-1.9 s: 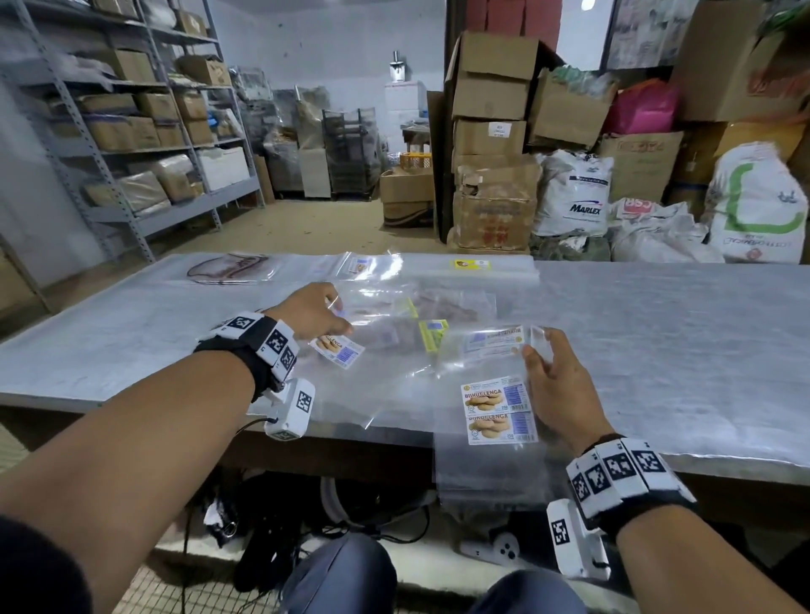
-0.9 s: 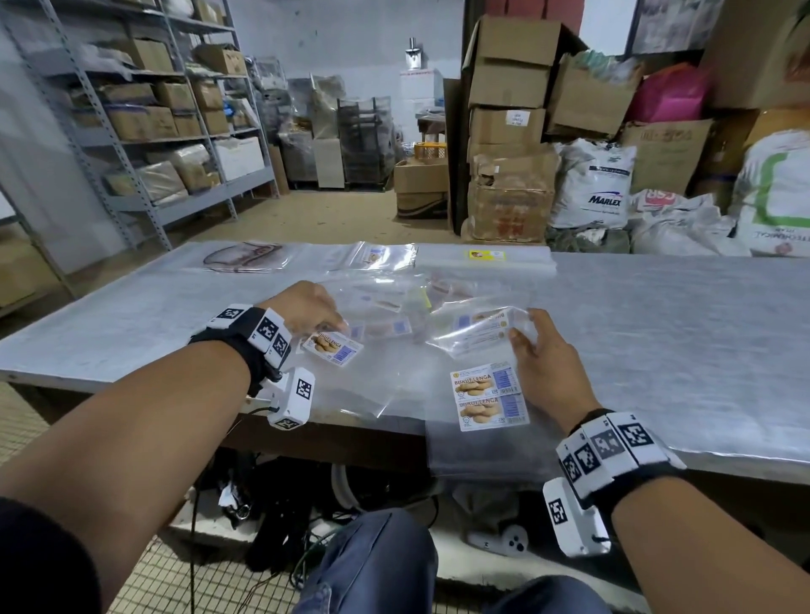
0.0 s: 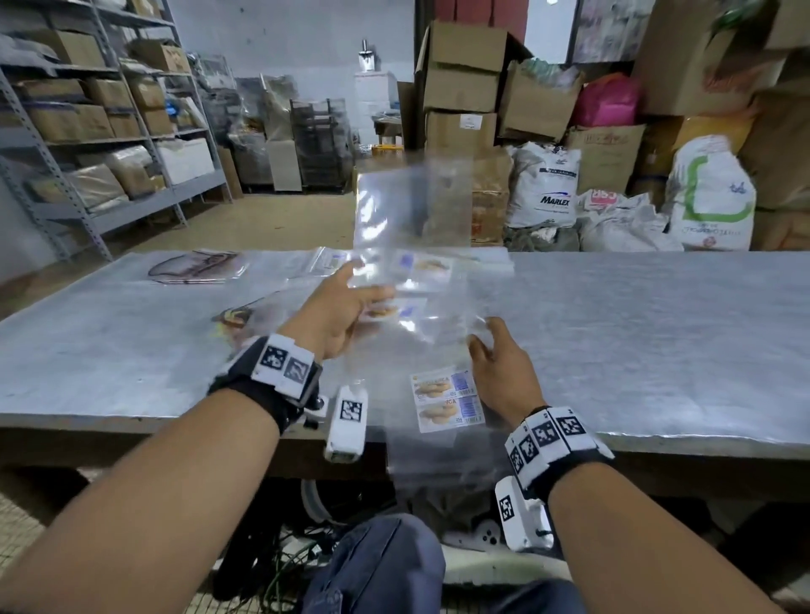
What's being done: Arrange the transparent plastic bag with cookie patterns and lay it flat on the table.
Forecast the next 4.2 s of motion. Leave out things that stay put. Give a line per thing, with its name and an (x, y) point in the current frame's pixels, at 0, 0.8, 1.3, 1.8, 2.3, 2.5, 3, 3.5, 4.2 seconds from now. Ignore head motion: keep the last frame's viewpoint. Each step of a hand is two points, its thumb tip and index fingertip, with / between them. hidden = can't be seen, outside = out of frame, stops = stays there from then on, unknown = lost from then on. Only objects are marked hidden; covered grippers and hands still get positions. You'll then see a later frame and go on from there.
stack of clear bags with cookie labels: (443, 398) (439, 392) (450, 377) (468, 341) (482, 319) (483, 318) (494, 326) (507, 288) (480, 320)
clear bag with cookie label: (408, 260) (435, 337) (451, 329) (472, 295) (487, 270) (486, 270) (498, 285) (511, 251) (478, 282)
left hand: (394, 294)/(377, 264) (417, 351)/(383, 328) (420, 363)/(418, 340) (430, 313)/(408, 301) (449, 280)/(451, 303) (458, 286)/(451, 293) (473, 302)/(454, 244) (475, 261)/(462, 236) (428, 300)/(420, 282)
right hand: (472, 335)/(477, 322) (466, 337)/(474, 334) (482, 325)/(488, 330) (506, 292)/(503, 286) (524, 266)/(522, 246) (521, 266)/(520, 246) (532, 264)/(541, 253) (561, 232)/(563, 234) (515, 275)/(512, 273)

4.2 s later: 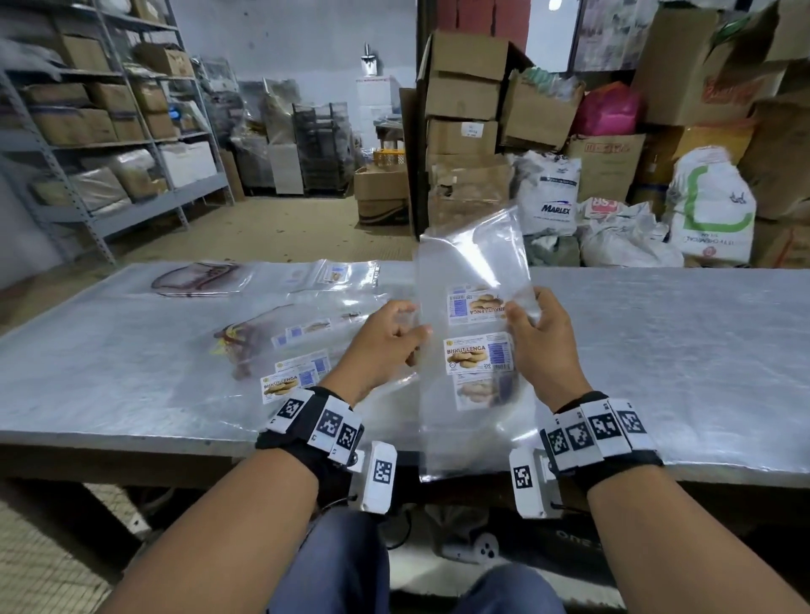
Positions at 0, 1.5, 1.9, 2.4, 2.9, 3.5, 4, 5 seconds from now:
stack of clear bags with cookie labels: (477, 344) (438, 376) (438, 378) (438, 378) (440, 375) (474, 344) (505, 339) (564, 337)
clear bags with cookie labels: (292, 380) (315, 378) (312, 374) (304, 367) (346, 308) (466, 301) (506, 289) hidden
left hand: (426, 324)/(419, 305) (330, 376)/(371, 340) (327, 367)/(342, 339) (316, 352)/(315, 338) (348, 286)/(353, 273) (451, 304)/(437, 311) (480, 287)/(454, 284) (502, 301)/(504, 309)
right hand: (512, 301)/(509, 300) (474, 340)/(473, 341) (473, 342)/(471, 342) (473, 341)/(470, 342) (478, 337)/(475, 339) (536, 310)/(529, 310) (537, 312)/(543, 305) (612, 340)/(625, 319)

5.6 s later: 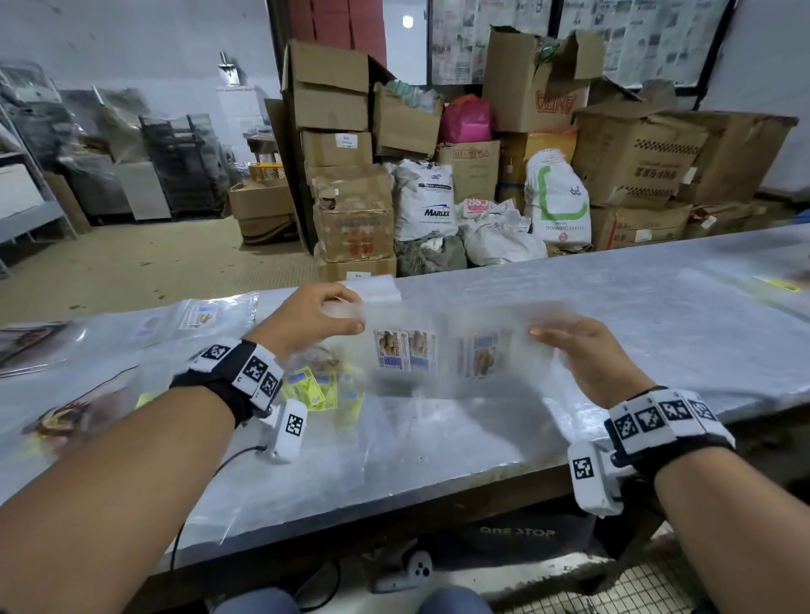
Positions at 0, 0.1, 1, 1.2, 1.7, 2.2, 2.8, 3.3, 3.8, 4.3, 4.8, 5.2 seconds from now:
stack of clear bags with cookie labels: (449, 351) (450, 350) (467, 340) (465, 338) (463, 330) (468, 350) (466, 354) (427, 314) (215, 272) (162, 284) (175, 313) (168, 322)
left hand: (366, 327)/(361, 308) (360, 329)/(350, 312) (381, 324)/(374, 323) (379, 319)/(369, 309) (379, 312)/(379, 301) (384, 314)/(378, 297) (382, 323)/(377, 304) (337, 293)/(339, 276) (115, 268)/(107, 250) (73, 282)/(61, 255) (96, 313)/(93, 292) (104, 313)/(104, 297)
right hand: (528, 333)/(526, 325) (525, 335)/(523, 328) (554, 316)/(551, 319) (556, 313)/(551, 308) (560, 308)/(556, 311) (556, 325)/(558, 313) (549, 332)/(546, 325) (526, 301)/(532, 286) (309, 245)/(304, 224) (241, 259)/(239, 239) (240, 281)/(243, 264) (220, 288)/(226, 281)

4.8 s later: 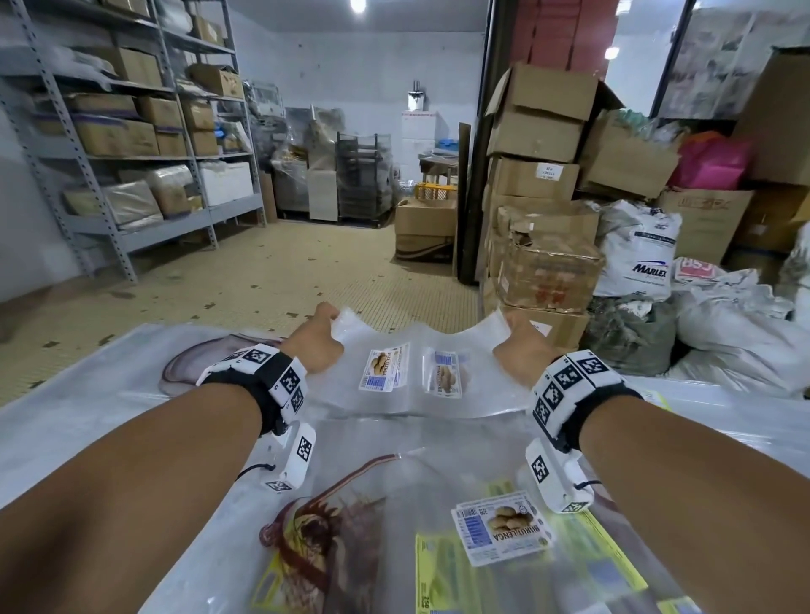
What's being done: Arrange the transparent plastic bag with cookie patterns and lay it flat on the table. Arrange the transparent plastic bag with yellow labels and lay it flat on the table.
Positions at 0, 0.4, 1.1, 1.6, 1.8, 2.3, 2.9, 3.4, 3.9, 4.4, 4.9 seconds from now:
stack of clear bags with cookie labels: (415, 368) (408, 384) (408, 384) (408, 384) (408, 384) (408, 384) (408, 384) (408, 384) (408, 384) (408, 384) hidden
thin stack of clear bags with cookie labels: (525, 563) (525, 563) (525, 563) outside outside outside outside outside outside outside outside
left hand: (334, 347)/(334, 318) (347, 353)/(345, 328) (379, 447)/(359, 445) outside outside outside outside outside outside outside outside
right hand: (504, 346)/(505, 321) (486, 354)/(487, 342) (477, 419)/(504, 417) outside outside outside outside outside outside outside outside

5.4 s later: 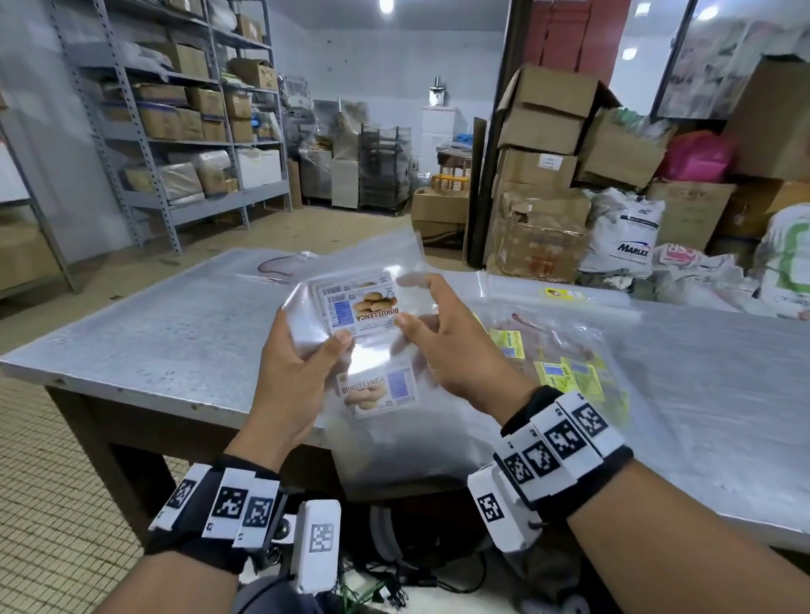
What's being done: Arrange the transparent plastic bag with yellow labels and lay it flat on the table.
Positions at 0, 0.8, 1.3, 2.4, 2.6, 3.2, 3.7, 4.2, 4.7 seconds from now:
thin stack of clear bags with cookie labels: (376, 352) (439, 303) (539, 262) (474, 339) (479, 332) (475, 327) (449, 215) (429, 230) (424, 275)
left hand: (347, 336)/(320, 292) (371, 268)/(325, 202) (453, 228)/(449, 221) (399, 323)/(394, 313) (399, 318)/(395, 304) (378, 308)/(376, 300) (362, 196)/(353, 177) (369, 213)/(364, 193) (371, 258)/(373, 244)
right hand: (397, 314)/(396, 283) (448, 251)/(438, 249) (529, 214)/(527, 215) (559, 331)/(560, 322) (568, 316)/(562, 309) (572, 323)/(572, 316) (535, 203)/(556, 178) (488, 221)/(497, 199) (477, 267)/(486, 249)

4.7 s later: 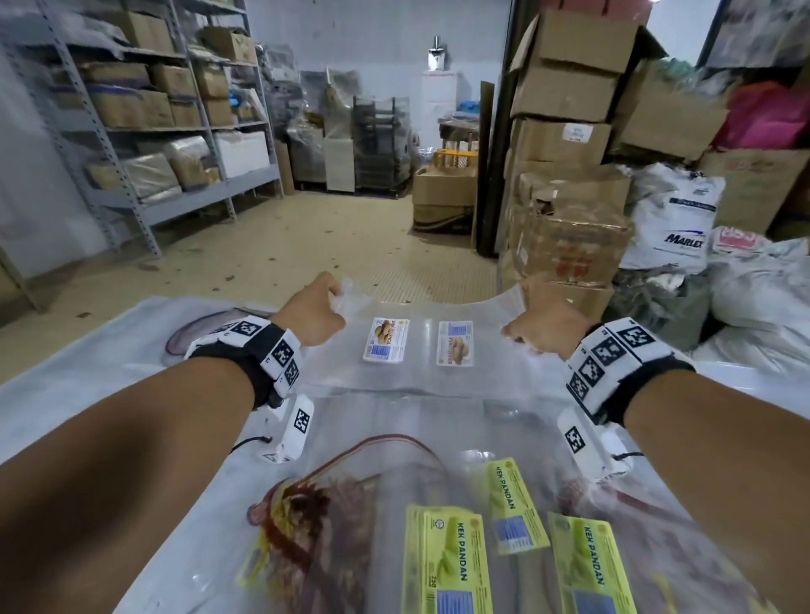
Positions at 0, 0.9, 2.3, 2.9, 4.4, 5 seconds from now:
thin stack of clear bags with cookie labels: (421, 343) (413, 369) stops
clear bags with yellow labels: (447, 563) (447, 563) (447, 563) (447, 563) (534, 563) outside
left hand: (337, 324)/(339, 298) (379, 532)/(356, 509) outside outside outside outside
right hand: (506, 332)/(517, 296) (525, 506)/(563, 501) outside outside outside outside

